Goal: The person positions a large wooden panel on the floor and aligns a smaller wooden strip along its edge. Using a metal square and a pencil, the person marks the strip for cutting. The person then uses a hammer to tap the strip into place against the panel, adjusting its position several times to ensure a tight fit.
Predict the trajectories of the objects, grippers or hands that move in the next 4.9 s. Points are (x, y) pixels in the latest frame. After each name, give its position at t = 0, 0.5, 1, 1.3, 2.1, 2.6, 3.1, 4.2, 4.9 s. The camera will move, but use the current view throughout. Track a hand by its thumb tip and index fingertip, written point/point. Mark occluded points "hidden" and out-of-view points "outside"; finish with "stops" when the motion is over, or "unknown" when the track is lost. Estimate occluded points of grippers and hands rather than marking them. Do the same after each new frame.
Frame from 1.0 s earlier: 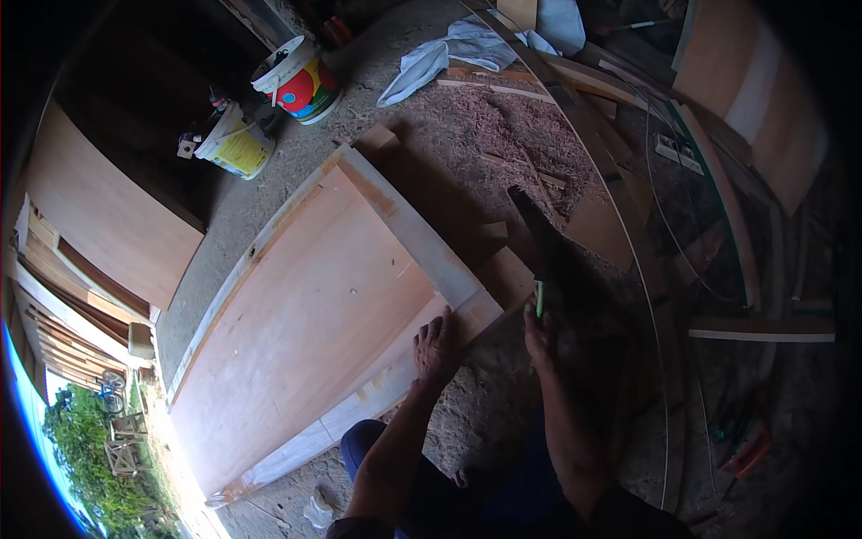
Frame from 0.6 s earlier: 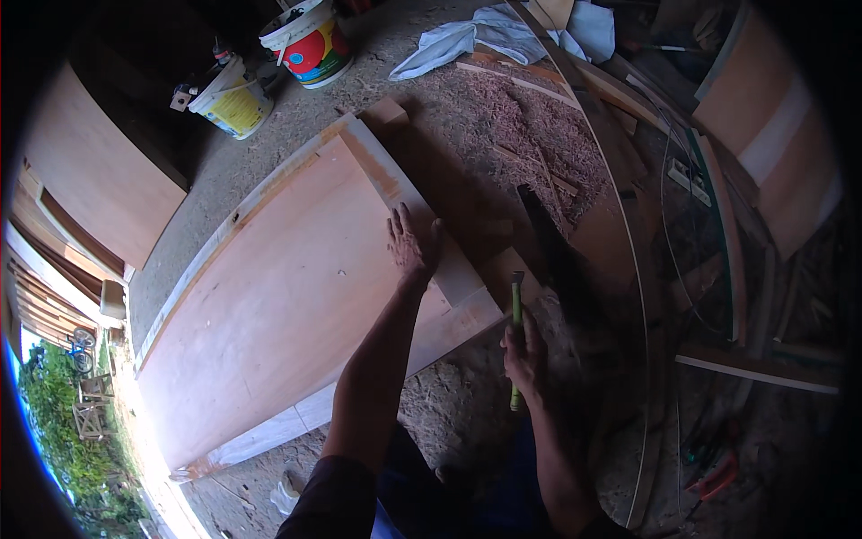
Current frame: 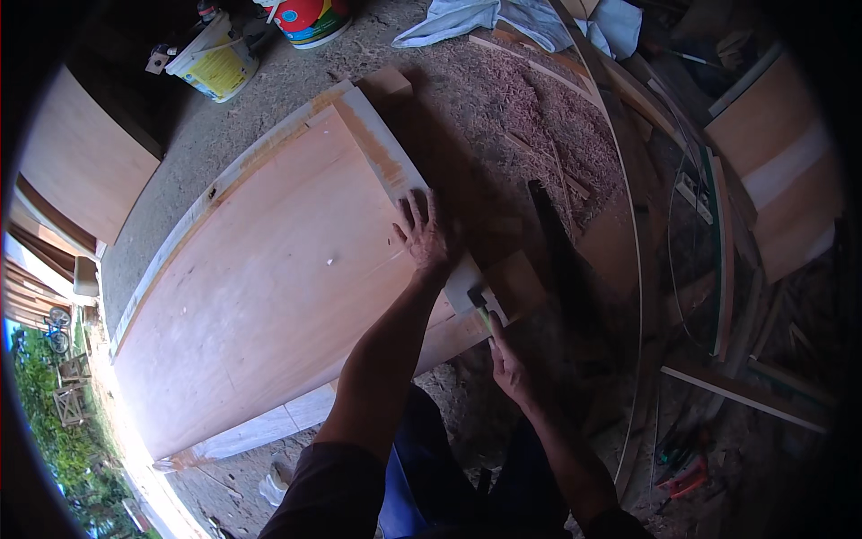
hammer with green handle: (489, 321) (495, 324) (551, 314) (565, 293) (511, 336) (491, 322) (490, 317) (410, 127) (355, 97)
right hand: (491, 345)/(493, 313) (501, 346)/(508, 313) (544, 342)/(556, 314) (554, 318)/(563, 298) (524, 349)/(507, 329) (524, 349)/(500, 328) (524, 342)/(501, 324) (425, 150)/(422, 125) (381, 113)/(368, 96)

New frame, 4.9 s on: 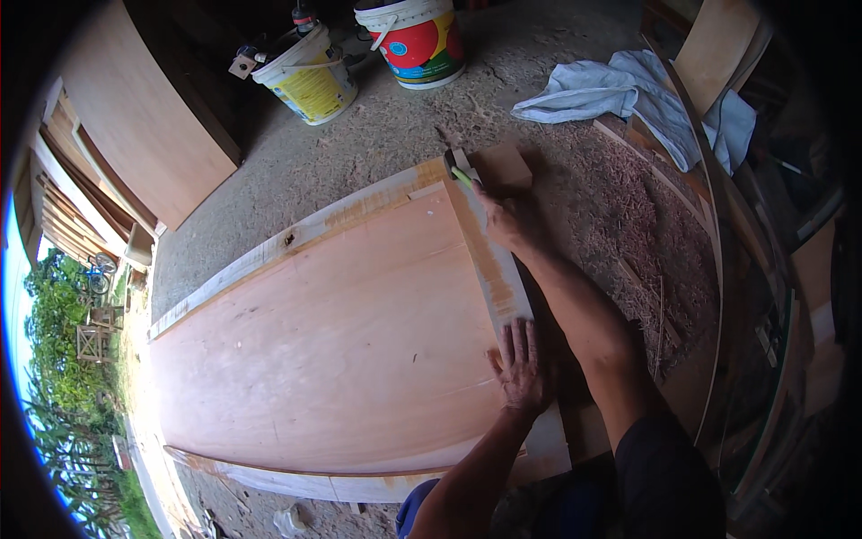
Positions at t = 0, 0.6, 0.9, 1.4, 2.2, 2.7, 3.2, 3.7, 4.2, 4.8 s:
hammer with green handle: (466, 181) (443, 155) (484, 192) (495, 200) (501, 198) (587, 475) (588, 453) (577, 462) (546, 301) (488, 199)
right hand: (492, 208)/(480, 183) (473, 202)/(460, 166) (494, 210)/(491, 193) (497, 210)/(496, 199) (503, 222)/(505, 203) (595, 494)/(594, 478) (588, 486)/(591, 461) (584, 490)/(585, 467) (551, 328)/(550, 311) (493, 212)/(483, 215)

